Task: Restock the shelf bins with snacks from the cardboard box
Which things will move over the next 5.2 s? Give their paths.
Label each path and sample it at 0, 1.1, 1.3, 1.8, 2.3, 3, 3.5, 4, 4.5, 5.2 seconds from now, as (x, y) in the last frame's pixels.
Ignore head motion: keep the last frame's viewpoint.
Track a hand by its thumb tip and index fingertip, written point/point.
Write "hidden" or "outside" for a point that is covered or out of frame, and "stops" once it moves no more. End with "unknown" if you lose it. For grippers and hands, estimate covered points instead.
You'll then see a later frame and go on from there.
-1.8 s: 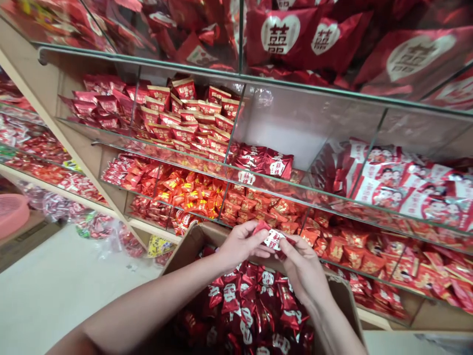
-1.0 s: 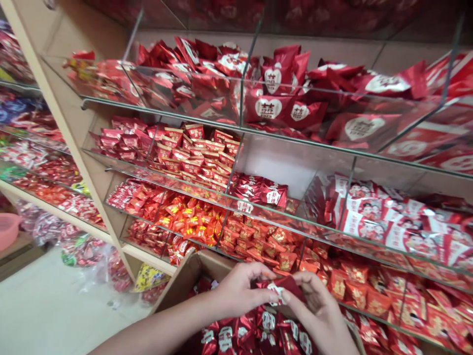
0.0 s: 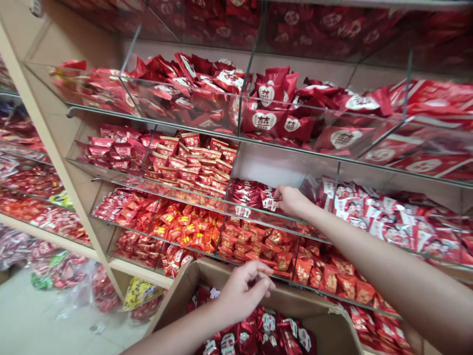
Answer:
dark red snack packet with white label: hidden hidden hidden (264, 310) (303, 254) (308, 260) (311, 248) (319, 250) (319, 250) (316, 253)
left hand: (270, 281)/(272, 276) outside outside (268, 336)/(265, 314) (302, 253)/(294, 239) (312, 249)/(313, 230) (298, 231)/(296, 241) (305, 238)/(304, 250) (305, 240)/(304, 252) (305, 240)/(299, 247)
right hand: (278, 203)/(276, 199) outside/(249, 351) outside (272, 306)/(274, 320) (323, 245)/(317, 258) (319, 244)/(317, 248) (322, 258)/(317, 244) (339, 247)/(329, 249) (340, 247)/(329, 247) (341, 251)/(330, 255)

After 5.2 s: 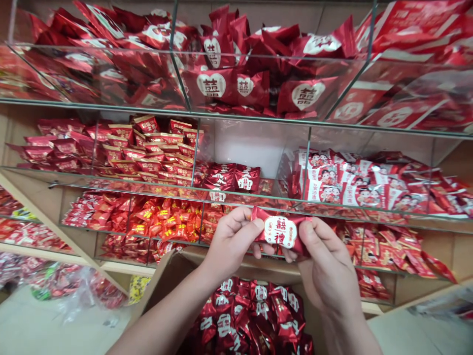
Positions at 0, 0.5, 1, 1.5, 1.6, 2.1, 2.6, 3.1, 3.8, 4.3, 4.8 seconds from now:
dark red snack packet with white label: (279, 232) (278, 232) (279, 231) (282, 227) (283, 226) (270, 229) (261, 180) hidden hidden hidden hidden
left hand: (266, 221)/(263, 228) (266, 220)/(260, 227) (267, 220)/(262, 227) (266, 213)/(266, 224) (268, 212)/(268, 222) (254, 216)/(256, 223) (245, 227)/(246, 218) (256, 249)/(261, 249) (262, 278)/(270, 279) (239, 342)/(245, 318) (251, 326)/(253, 320)
right hand: (303, 226)/(295, 231) (300, 225)/(294, 234) (301, 224)/(295, 236) (303, 221)/(296, 229) (305, 221)/(297, 229) (289, 226)/(281, 225) (273, 185)/(271, 181) (254, 191)/(255, 181) (240, 195)/(248, 184) (245, 192)/(253, 182) (260, 309)/(269, 325)

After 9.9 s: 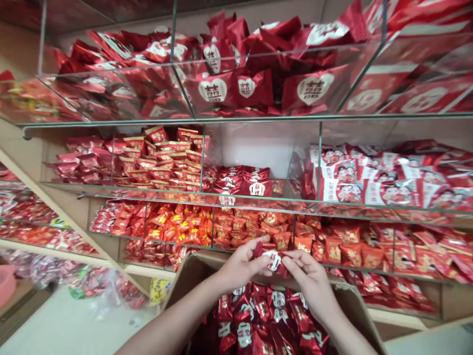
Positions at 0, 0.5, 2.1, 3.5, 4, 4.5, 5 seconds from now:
dark red snack packet with white label: (271, 259) (285, 231) hidden (276, 178) stops
dark red snack packet with white label: hidden hidden hidden hidden hidden (270, 284) (261, 267)
left hand: (273, 258)/(270, 236) (246, 249)/(251, 242) (249, 268)/(253, 270) (251, 271)/(252, 273) (250, 274)/(249, 276) (268, 284)/(269, 278) (262, 260)/(265, 260)
right hand: (287, 260)/(283, 258) (295, 243)/(290, 231) (272, 166)/(271, 166) unknown

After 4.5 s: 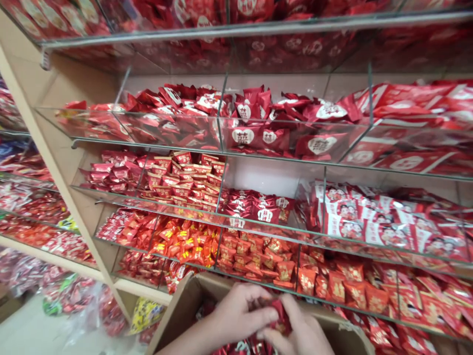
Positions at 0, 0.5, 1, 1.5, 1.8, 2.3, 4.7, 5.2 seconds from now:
dark red snack packet with white label: (276, 314) (269, 294) (274, 298) (278, 300) (273, 302) (280, 310) hidden hidden
left hand: (276, 313)/(276, 307) (271, 286)/(273, 287) (269, 293)/(270, 283) (275, 291)/(275, 297) (271, 291)/(272, 300) (275, 318)/(283, 311) (250, 294)/(257, 292) (252, 297)/(258, 295)
right hand: (265, 326)/(273, 316) (278, 300)/(272, 292) (294, 309)/(281, 285) (283, 308)/(280, 309) (280, 309)/(274, 306) (283, 319)/(276, 294) unknown

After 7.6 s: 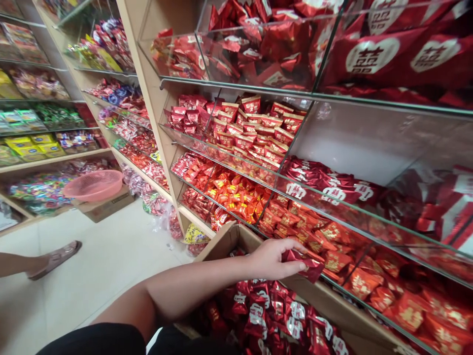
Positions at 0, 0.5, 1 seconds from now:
dark red snack packet with white label: (305, 264) (305, 264) (304, 247)
left hand: (307, 268)/(307, 253) (306, 268)/(307, 251) (305, 255)/(307, 244)

